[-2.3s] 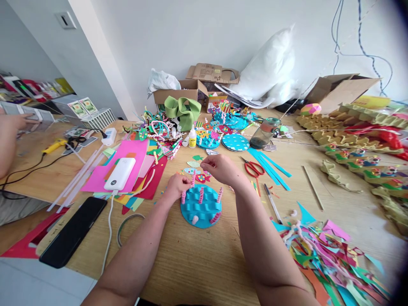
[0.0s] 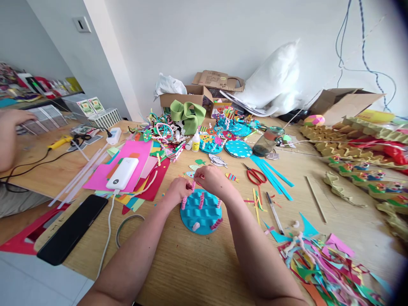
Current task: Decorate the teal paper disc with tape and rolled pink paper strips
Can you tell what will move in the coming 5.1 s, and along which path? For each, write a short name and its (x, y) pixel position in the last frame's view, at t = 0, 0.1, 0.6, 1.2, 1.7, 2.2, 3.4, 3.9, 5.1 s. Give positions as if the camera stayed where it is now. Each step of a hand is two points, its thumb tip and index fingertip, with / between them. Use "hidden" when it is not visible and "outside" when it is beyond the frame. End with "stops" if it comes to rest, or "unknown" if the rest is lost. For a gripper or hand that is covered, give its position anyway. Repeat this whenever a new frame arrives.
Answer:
right hand: (198, 179)/(195, 181) (198, 179)/(195, 181) (197, 179)/(193, 181) (198, 179)/(195, 181) (199, 178)/(195, 180) (199, 178)/(195, 181) (193, 180)/(193, 183) (189, 180)/(191, 183) (197, 178)/(193, 178)

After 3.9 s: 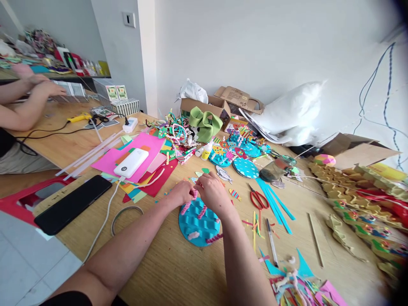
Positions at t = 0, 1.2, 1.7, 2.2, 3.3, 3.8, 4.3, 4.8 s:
pale pink rolled paper strip: hidden hidden hidden hidden (237, 216) (238, 218) (234, 199) (230, 176)
left hand: (192, 197)/(193, 200) (193, 200)/(195, 199) (194, 200)/(195, 199) (193, 198)/(192, 200) (193, 200)/(194, 199) (193, 201)/(195, 198) (187, 189)/(197, 182) (222, 183)/(219, 180)
right hand: (196, 185)/(197, 189) (204, 186)/(199, 185) (201, 188)/(199, 189) (200, 189)/(198, 192) (219, 180)/(214, 182) (238, 210)/(240, 209) (232, 189)/(233, 191) (226, 181)/(225, 181)

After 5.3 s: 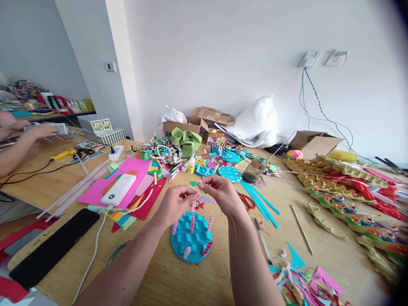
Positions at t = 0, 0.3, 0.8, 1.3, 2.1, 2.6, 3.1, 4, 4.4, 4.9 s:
pale pink rolled paper strip: (194, 201) (193, 201) (192, 200) (180, 177) (105, 149) (87, 154) (116, 175) (177, 194) (192, 195) (203, 198)
thin tape roll: (119, 254) (119, 254) (119, 254) (128, 251) (140, 247) (139, 235) (167, 170) (171, 173) stops
left hand: (200, 194)/(198, 200) (198, 193)/(197, 198) (197, 194)/(197, 198) (183, 175)/(183, 176) (109, 141)/(112, 138) (98, 143)/(98, 143) (124, 172)/(124, 175) (181, 196)/(181, 194) (196, 198)/(193, 200) (194, 195)/(192, 193)
right hand: (199, 184)/(200, 187) (198, 183)/(201, 186) (197, 182)/(199, 186) (190, 192)/(193, 196) (154, 237)/(148, 230) (149, 237)/(151, 238) (170, 174)/(170, 171) (175, 183)/(180, 185) (189, 195)/(196, 198) (200, 200)/(204, 205)

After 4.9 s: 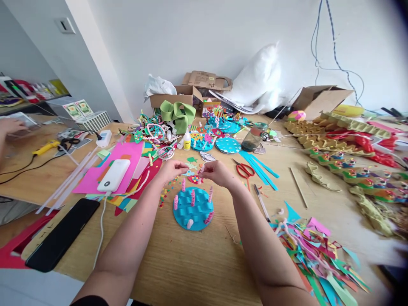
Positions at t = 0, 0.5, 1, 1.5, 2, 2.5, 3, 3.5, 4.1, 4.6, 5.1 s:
pale pink rolled paper strip: (201, 173) (198, 178) (197, 181) (198, 181) (198, 180) (198, 179) (198, 181) stops
left hand: (192, 171)/(190, 169) (197, 187)/(196, 185) (197, 188)/(195, 186) (197, 189)/(195, 187) stops
right hand: (198, 176)/(203, 179) (197, 181)/(197, 181) (198, 182)/(199, 183) (197, 183)/(199, 183) (197, 182)/(198, 182) (198, 180)/(199, 180) (198, 182)/(202, 182) (200, 184)/(201, 183) (200, 180)/(199, 180) stops

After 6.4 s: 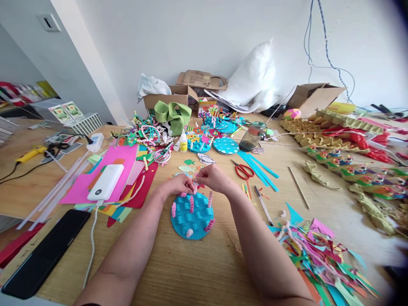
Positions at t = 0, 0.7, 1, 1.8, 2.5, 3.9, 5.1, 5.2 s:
left hand: (193, 195)/(195, 195) (194, 195)/(195, 194) (193, 195)/(195, 195) (192, 184)/(194, 184) (185, 185)/(185, 183) (194, 178)/(193, 177) (196, 196)/(193, 193) (196, 195)/(194, 193)
right hand: (195, 179)/(200, 185) (196, 183)/(197, 186) (197, 180)/(200, 183) (198, 174)/(202, 183) (195, 177)/(204, 186) (198, 194)/(195, 191) (197, 192)/(198, 191) (198, 192)/(198, 190)

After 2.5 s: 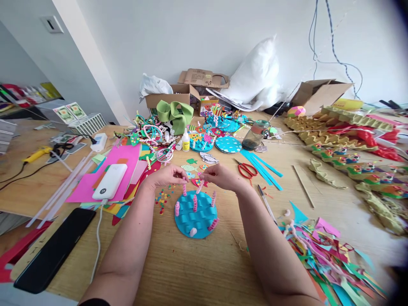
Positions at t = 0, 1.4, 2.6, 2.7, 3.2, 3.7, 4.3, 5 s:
left hand: (188, 184)/(188, 183) (197, 177)/(196, 176) (199, 195)/(196, 192) stops
right hand: (198, 176)/(207, 185) (201, 194)/(198, 191) (200, 191)/(201, 190) (201, 191)/(201, 190) (206, 193)/(202, 192) (206, 194)/(202, 193) (202, 192)/(203, 189) (199, 186)/(201, 188)

